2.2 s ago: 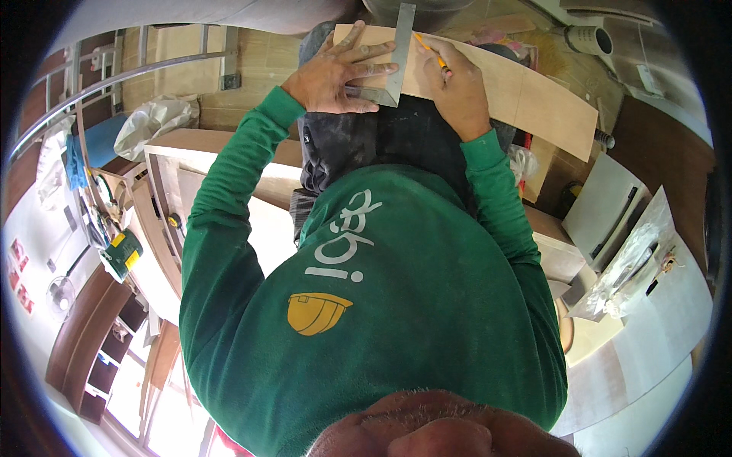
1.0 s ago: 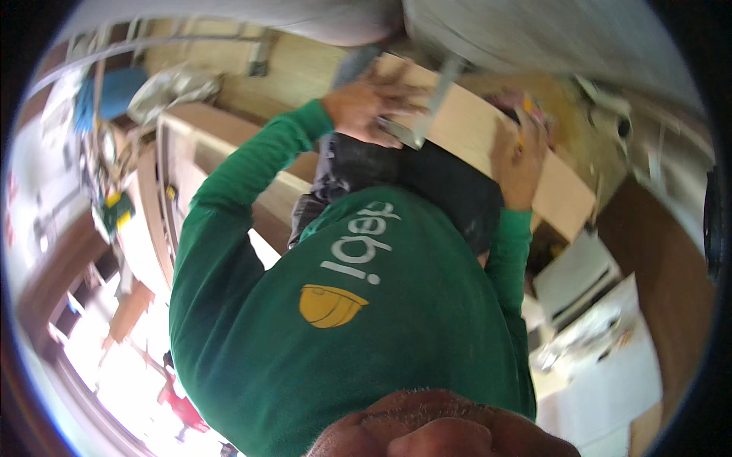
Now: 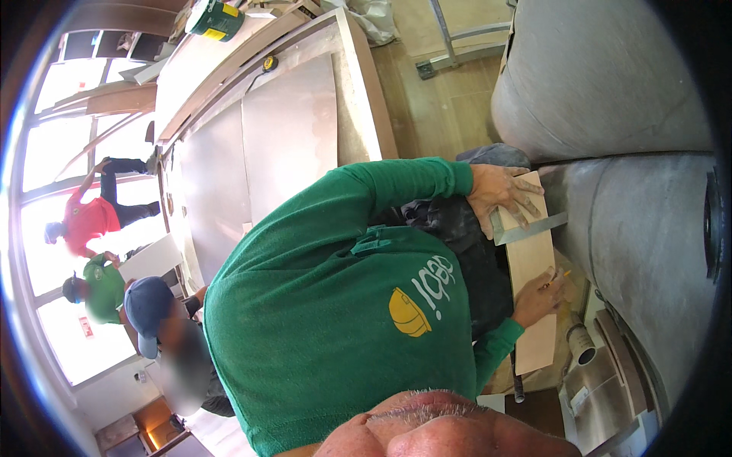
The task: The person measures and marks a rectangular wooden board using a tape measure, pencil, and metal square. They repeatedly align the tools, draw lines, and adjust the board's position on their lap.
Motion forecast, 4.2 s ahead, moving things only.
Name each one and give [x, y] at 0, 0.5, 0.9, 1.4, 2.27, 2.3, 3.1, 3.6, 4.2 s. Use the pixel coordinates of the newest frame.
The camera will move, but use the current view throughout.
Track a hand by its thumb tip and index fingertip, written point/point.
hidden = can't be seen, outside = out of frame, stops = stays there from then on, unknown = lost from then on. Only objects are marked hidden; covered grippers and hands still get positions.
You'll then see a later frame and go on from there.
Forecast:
rectangular plywood board: [531, 260] [534, 262] [527, 270] [528, 292] [525, 293] [526, 289] [520, 281] [518, 282] [545, 265]
metal try square: [520, 232] [522, 225] [519, 208] [498, 242] [462, 379] [464, 376] hidden hidden hidden
yellow pencil: [556, 280] [566, 269] [561, 283] [544, 327] hidden hidden hidden [485, 367] [551, 347]
left hand: [490, 237]/[528, 230] [489, 227]/[525, 221] [489, 199]/[499, 194] [499, 207]/[491, 213] [535, 262]/[556, 247] [535, 257]/[551, 239] [533, 248]/[540, 230] [533, 252]/[541, 234] [546, 250]/[557, 229]
right hand: [552, 270]/[561, 269] [550, 267]/[562, 265] [546, 274]/[556, 274] [539, 322]/[547, 314] [448, 383]/[450, 383] [450, 380]/[452, 380] [497, 310]/[497, 304] [497, 362]/[498, 351] [556, 336]/[559, 331]

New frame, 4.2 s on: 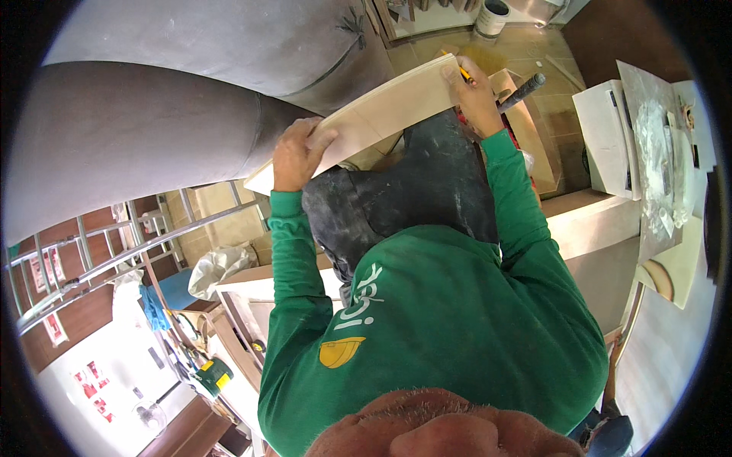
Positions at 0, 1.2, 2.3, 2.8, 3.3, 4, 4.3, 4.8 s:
rectangular plywood board: [359, 123] [365, 55] [317, 135] [289, 132] [294, 181] [299, 152] [315, 149] [316, 142]
yellow pencil: [463, 72] [562, 122] hidden hidden [555, 83] [543, 85] [550, 89] [516, 72]
open plywood drawer box: [531, 135] [531, 135] [550, 86] [601, 74] [483, 108] [466, 92] [477, 94] [456, 82]
left hand: [336, 132]/[322, 124] [327, 44]/[336, 44] [269, 153]/[282, 173] [253, 167]/[260, 171] [282, 180]/[274, 182] [306, 160]/[287, 157] [327, 148]/[308, 142] [324, 156]/[305, 151]
right hand: [444, 73]/[445, 69] [543, 118]/[549, 113] [573, 97]/[570, 103] [689, 176]/[688, 154] [519, 106]/[551, 102] [511, 89]/[532, 96] [521, 86]/[542, 97] [478, 89]/[507, 76]

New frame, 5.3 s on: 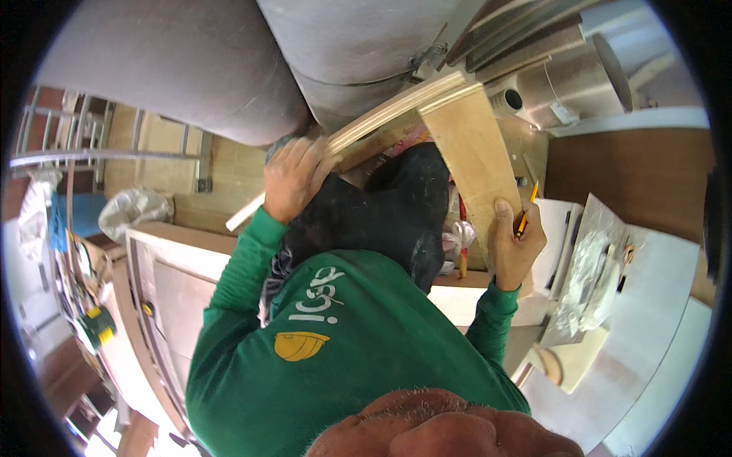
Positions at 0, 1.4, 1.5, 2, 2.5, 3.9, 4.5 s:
rectangular plywood board: [340, 141] [355, 114] [359, 111] [363, 110] [360, 115] [366, 162] [360, 160]
yellow pencil: [527, 211] [530, 167] [528, 165] [527, 168] [527, 174] [483, 254] [500, 247]
open plywood drawer box: [480, 166] [495, 169] [493, 169] [493, 170] [493, 172] [451, 201] [458, 202]
left hand: [335, 160]/[325, 139] [362, 114]/[352, 103] [360, 114]/[350, 102] [360, 116]/[350, 103] [361, 119]/[350, 106] [335, 213]/[347, 157] [432, 130]/[438, 111]
right hand: [498, 201]/[510, 204] [510, 150]/[522, 159] [509, 149]/[521, 157] [507, 154]/[516, 166] [507, 159]/[517, 172] [451, 259]/[469, 259] [479, 247]/[486, 252]

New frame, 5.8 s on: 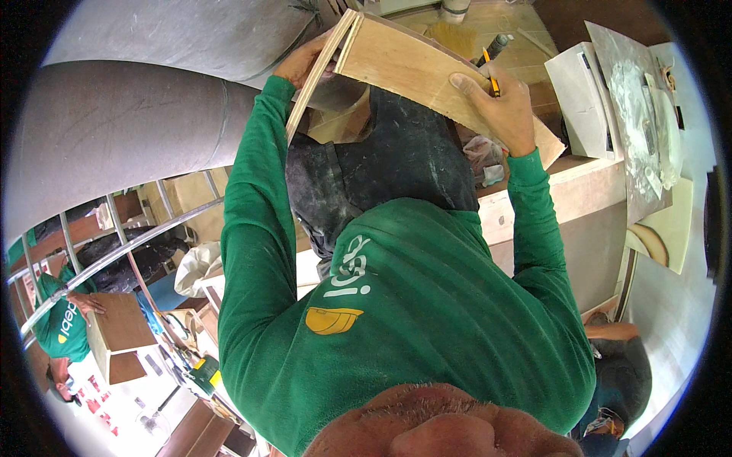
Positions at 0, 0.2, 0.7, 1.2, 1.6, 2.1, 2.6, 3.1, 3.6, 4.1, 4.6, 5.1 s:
rectangular plywood board: [311, 80] [315, 92] [322, 147] [318, 144] [300, 165] [282, 133] [298, 125] [306, 148] [352, 148] [321, 154] [324, 153] [333, 147]
yellow pencil: [492, 74] [512, 76] [542, 67] [558, 63] [528, 78] [526, 105] [479, 100] [434, 82] [520, 113] [510, 107] [457, 101] [463, 96]
open plywood drawer box: [440, 78] [448, 70] [629, 114] [530, 68] [506, 83] [506, 99] [512, 97] stops
left hand: [330, 34]/[343, 32] [330, 37]/[342, 31] [351, 92]/[343, 77] [330, 191]/[295, 146] [303, 198]/[284, 175] [268, 134]/[254, 134] [291, 111]/[273, 121] [279, 126]/[269, 144] [331, 122]/[305, 138] [288, 135]/[273, 153] [295, 138]/[285, 150] [309, 128]/[302, 129]
right hand: [456, 80]/[479, 86] [482, 78]/[497, 86] [686, 138]/[678, 132] [542, 50]/[549, 60] [510, 82]/[519, 80] [510, 106]/[520, 105] [456, 105]/[465, 92] [416, 101]/[423, 80] [509, 109]/[514, 100] [504, 110]/[505, 114] [451, 106]/[458, 105] [454, 98]/[461, 102]

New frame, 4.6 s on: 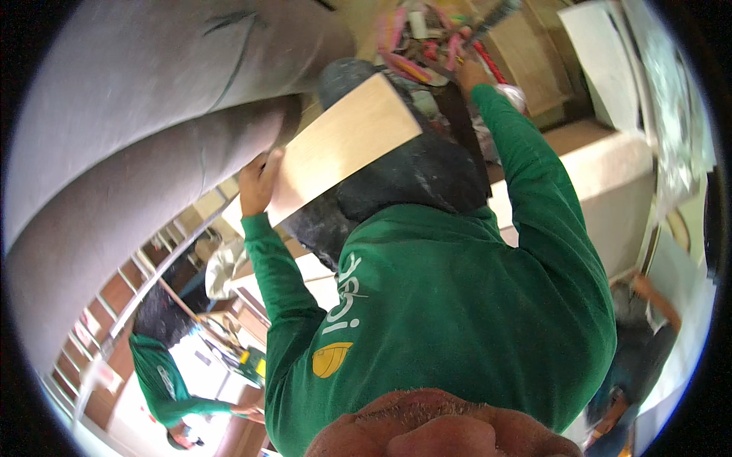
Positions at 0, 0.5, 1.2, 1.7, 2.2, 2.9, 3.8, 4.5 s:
metal try square: hidden [456, 57] [374, 113] [346, 125] [338, 114] [338, 113] [335, 118] [337, 121]
yellow pencil: [461, 62] [468, 55] [455, 81] [433, 87] [429, 74] [431, 79] [431, 80] [447, 81]
left hand: [280, 152]/[274, 162] [291, 142]/[286, 137] [330, 152]/[304, 122] [335, 159]/[315, 141] [326, 148]/[302, 133] [327, 148]/[305, 137] [327, 154]/[308, 144] [324, 156]/[305, 137]
right hand: [455, 69]/[463, 65] [457, 59]/[466, 61] [437, 94]/[441, 93] [415, 106]/[423, 89] [409, 90]/[415, 78] [410, 91]/[415, 78] [407, 95]/[412, 86] [422, 90]/[425, 74]

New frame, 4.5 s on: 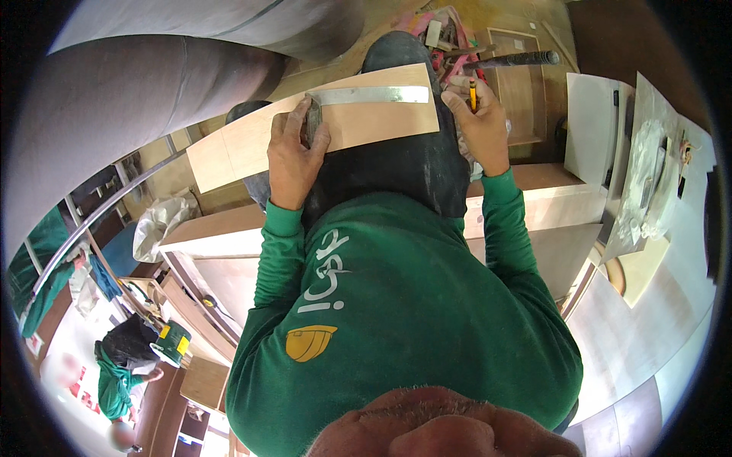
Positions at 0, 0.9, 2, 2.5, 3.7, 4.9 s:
metal try square: [350, 95] [307, 122] [320, 120] [344, 117] [378, 112] [342, 111]
yellow pencil: [472, 96] [517, 112] hidden hidden [444, 168] [458, 155]
red tape measure: hidden hidden [444, 54] [507, 127] [431, 169] [442, 157]
left hand: [323, 126]/[308, 100] [284, 137]/[256, 109] [320, 122]/[293, 90] [326, 128]/[325, 114] [360, 126]/[357, 109] [325, 130]/[320, 113]
right hand: [446, 95]/[452, 82] [501, 104]/[500, 108] [436, 55]/[451, 62] [509, 143]/[505, 113] [420, 192]/[434, 148] [424, 181]/[443, 137]

